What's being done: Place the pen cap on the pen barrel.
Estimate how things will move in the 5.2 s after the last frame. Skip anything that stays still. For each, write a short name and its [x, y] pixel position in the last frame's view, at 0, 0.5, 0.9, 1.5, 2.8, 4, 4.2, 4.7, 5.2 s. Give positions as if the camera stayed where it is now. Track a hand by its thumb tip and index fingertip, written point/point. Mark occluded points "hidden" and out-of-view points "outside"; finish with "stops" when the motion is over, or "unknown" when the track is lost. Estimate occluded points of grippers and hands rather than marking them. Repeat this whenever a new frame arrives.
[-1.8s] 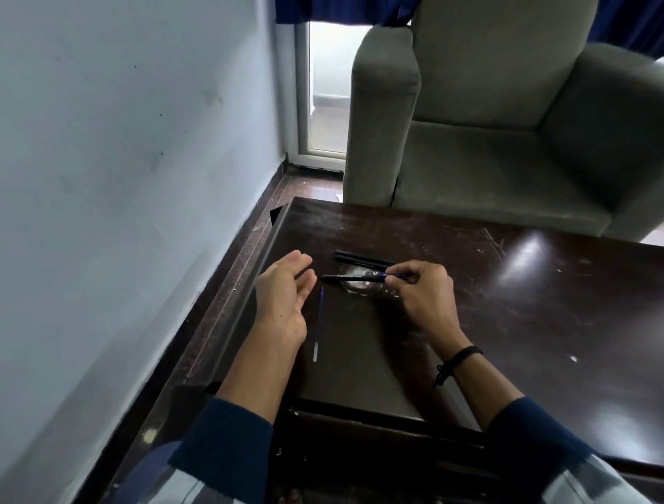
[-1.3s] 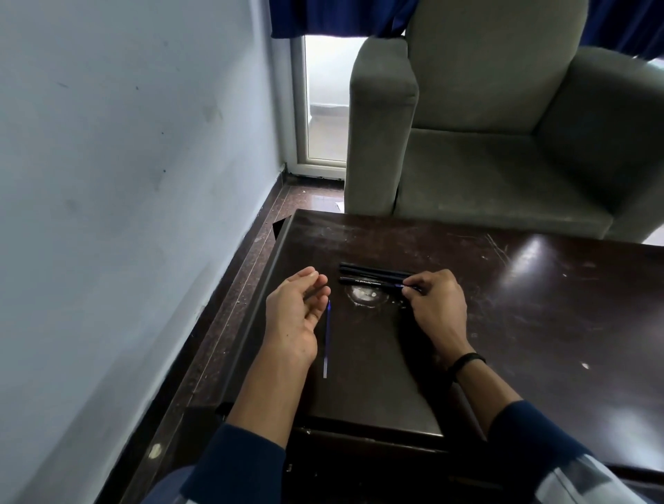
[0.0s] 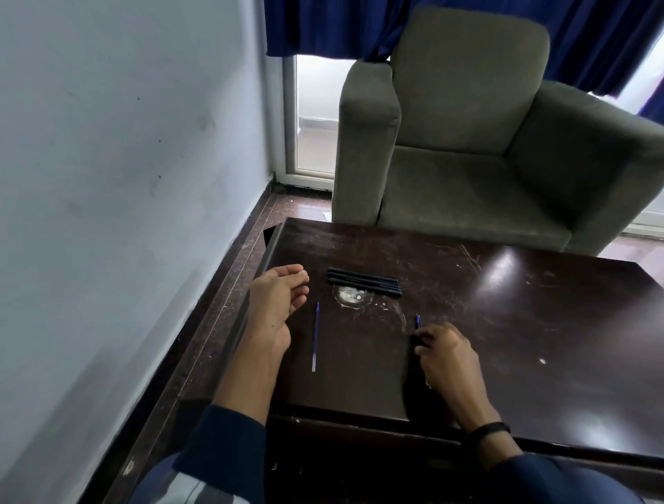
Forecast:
black pen barrel: [363, 287] [363, 287] [363, 287] [363, 287] [363, 287] [362, 303] [335, 292] [332, 289] [320, 289]
black pen cap: [389, 291] [389, 291] [389, 291] [389, 291] [389, 291] [389, 304] [365, 304] [357, 306] [362, 320]
pair of blue ink refills: [420, 335] [429, 352] [433, 352] [436, 353] [443, 365] stops
left hand: [303, 275]/[302, 269] [310, 282]/[308, 274] [314, 285]/[313, 277] [317, 285]/[315, 277] [322, 290]/[321, 282] [331, 297]/[330, 292] [350, 297]/[346, 299] [348, 294]/[353, 296] [328, 283]/[338, 292]
right hand: [421, 351]/[414, 339] [428, 348]/[421, 334] [427, 349]/[421, 336] [418, 318]/[417, 316] [410, 315]/[412, 310] [392, 304]/[388, 300] [374, 312]/[372, 305] [359, 309]/[357, 299] [361, 323]/[347, 300]

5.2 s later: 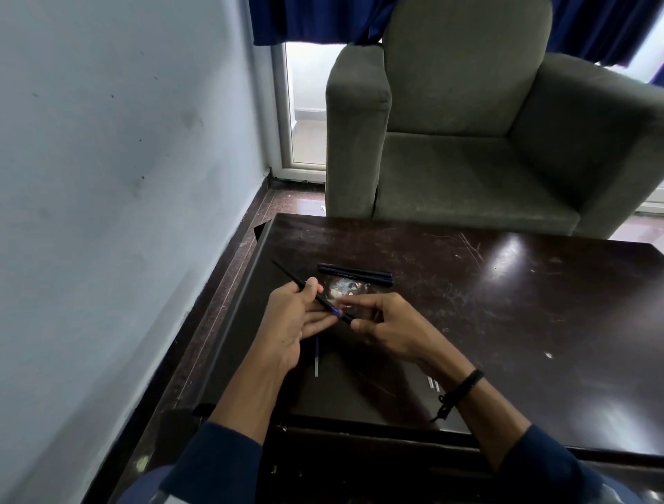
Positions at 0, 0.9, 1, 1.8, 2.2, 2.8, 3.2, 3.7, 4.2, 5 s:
black pen barrel: [306, 288] [318, 287] [317, 286] [319, 290] [319, 290] [322, 291] [321, 290] [317, 291] [285, 280] [298, 286]
black pen cap: [350, 319] hidden hidden [372, 346] stops
black pen tip section: [333, 310] [341, 311] [345, 310] [348, 312] [346, 308] [350, 309] [349, 309] [349, 312] [414, 308] hidden
blue ink refill: hidden hidden hidden hidden hidden hidden hidden hidden [333, 281] [441, 306]
left hand: [313, 281]/[324, 290] [334, 292]/[339, 290] [333, 291]/[339, 291] [336, 292]/[338, 294] [337, 293]/[340, 294] [339, 292]/[342, 294] [339, 292]/[343, 294] [335, 292]/[338, 292] [304, 276]/[305, 273] [319, 279]/[322, 280]
right hand: [351, 322]/[335, 299] [342, 317]/[339, 324] [346, 311]/[345, 317] [347, 308]/[345, 316] [345, 314]/[348, 308] [343, 314]/[347, 298] [336, 316]/[345, 288] [347, 317]/[348, 309] [409, 303]/[387, 302] [434, 288]/[442, 301]

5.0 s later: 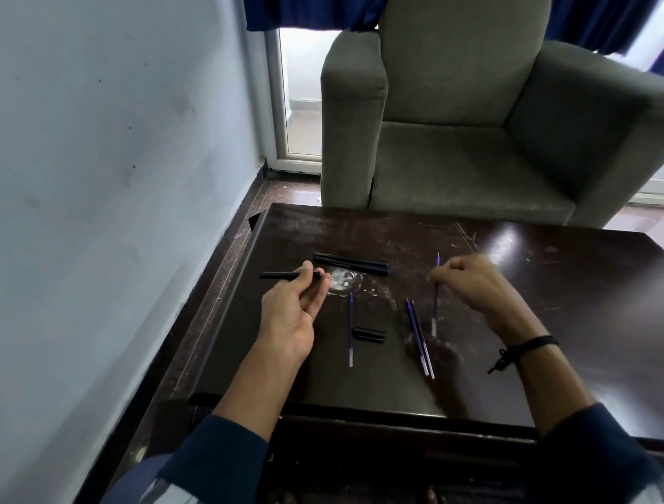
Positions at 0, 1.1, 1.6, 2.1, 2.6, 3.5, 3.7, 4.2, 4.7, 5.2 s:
black pen barrel: [293, 275] [289, 275] [288, 271] [287, 270] [304, 274] [298, 272] [306, 274] [308, 276] [315, 280] [306, 278]
black pen tip section: hidden hidden hidden hidden hidden [367, 302] [366, 303] [364, 305] [350, 299] [346, 293]
blue ink refill: [351, 329] [332, 323] [347, 291] [332, 289] [339, 288] [337, 291] [346, 296] [345, 299] hidden hidden
blue ink refill: [436, 294] hidden hidden [430, 366] [430, 366] [430, 366] [430, 366] [430, 366] hidden hidden
left hand: [314, 268]/[317, 269] [312, 270]/[313, 270] [312, 269]/[314, 270] [311, 274]/[314, 271] [327, 277]/[328, 276] [320, 273]/[323, 273] [326, 277]/[329, 275] [329, 279]/[332, 278] [336, 282]/[339, 283] [326, 278]/[328, 278]
right hand: [430, 277]/[437, 290] [356, 309]/[349, 308] [366, 291]/[362, 290] [353, 298]/[357, 296] [351, 293]/[353, 293] [363, 315]/[350, 295] [358, 314]/[347, 292] [355, 316]/[344, 294] [344, 306]/[348, 293] [343, 300]/[343, 287]

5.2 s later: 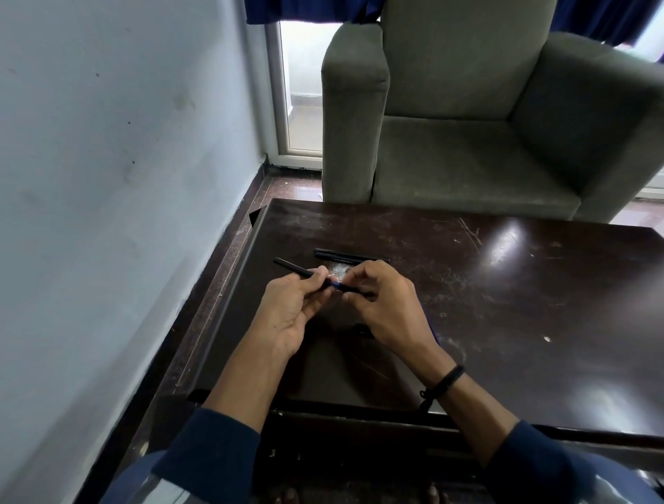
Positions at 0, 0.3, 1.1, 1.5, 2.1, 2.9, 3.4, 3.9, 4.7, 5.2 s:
black pen cap: [362, 331] [362, 331] [362, 331] [362, 331] [362, 331] [362, 331] [362, 331] [362, 331] [362, 331] [371, 301]
left hand: [327, 274]/[329, 273] [328, 271]/[329, 271] [328, 271]/[329, 268] [329, 273]/[330, 270] [331, 274]/[333, 272] [333, 275]/[336, 272] [335, 276]/[339, 272] [332, 277]/[338, 271] [321, 266]/[323, 260] [321, 269]/[324, 264]
right hand: [345, 296]/[344, 283] [342, 292]/[345, 286] [340, 286]/[347, 279] [343, 288]/[345, 285] [338, 287]/[344, 288] [352, 278]/[349, 299] [343, 279]/[344, 289] [347, 287]/[352, 295] [371, 312]/[379, 306] [372, 308]/[372, 298]

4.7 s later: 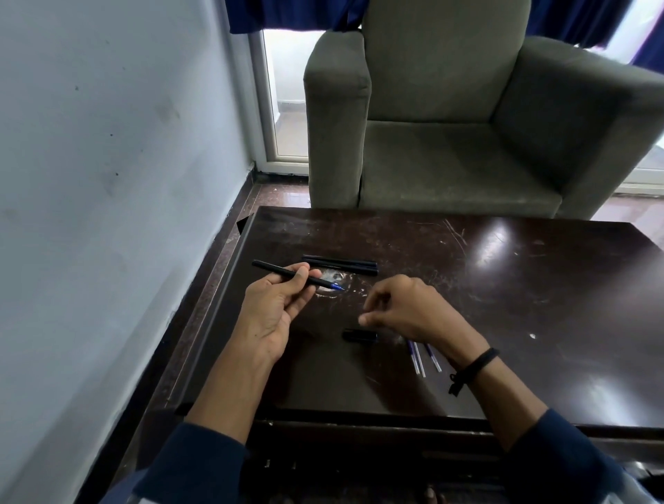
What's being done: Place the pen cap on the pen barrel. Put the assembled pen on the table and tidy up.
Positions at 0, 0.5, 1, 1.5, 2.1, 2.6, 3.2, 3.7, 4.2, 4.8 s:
black pen barrel: [295, 274] [296, 277] [309, 284] [312, 288] [341, 270] [342, 274] [342, 274] [323, 272] [341, 283] [405, 339]
black pen cap: [360, 336] [357, 305] [350, 300] [343, 296] [370, 273] [370, 280] [370, 280] hidden hidden [391, 306]
blue ink refill: [432, 355] [432, 355] [432, 355] [432, 355] [432, 355] [432, 355] [301, 307] [278, 335] stops
pair of blue ink refills: [414, 355] [414, 355] [414, 355] [414, 355] [414, 355] [409, 338] [301, 315] [275, 335] stops
pair of black pens: [340, 265] [340, 265] [340, 265] [340, 265] [340, 265] [340, 265] [340, 265] [329, 263] [342, 275] [420, 333]
left hand: [307, 272]/[309, 266] [307, 276]/[310, 270] [319, 282]/[323, 278] [324, 288]/[324, 285] [311, 281]/[320, 280] [298, 271]/[306, 268] [260, 255]/[267, 254] [243, 253]/[247, 251] [247, 254]/[251, 252] [255, 256]/[260, 254]
right hand: [358, 317]/[366, 310] [359, 313]/[359, 303] [352, 304]/[350, 294] [350, 298]/[345, 292] [376, 276]/[374, 274] [401, 329]/[410, 319] [303, 331]/[304, 326] [329, 285]/[328, 280] [354, 276]/[343, 269] [420, 316]/[395, 321]

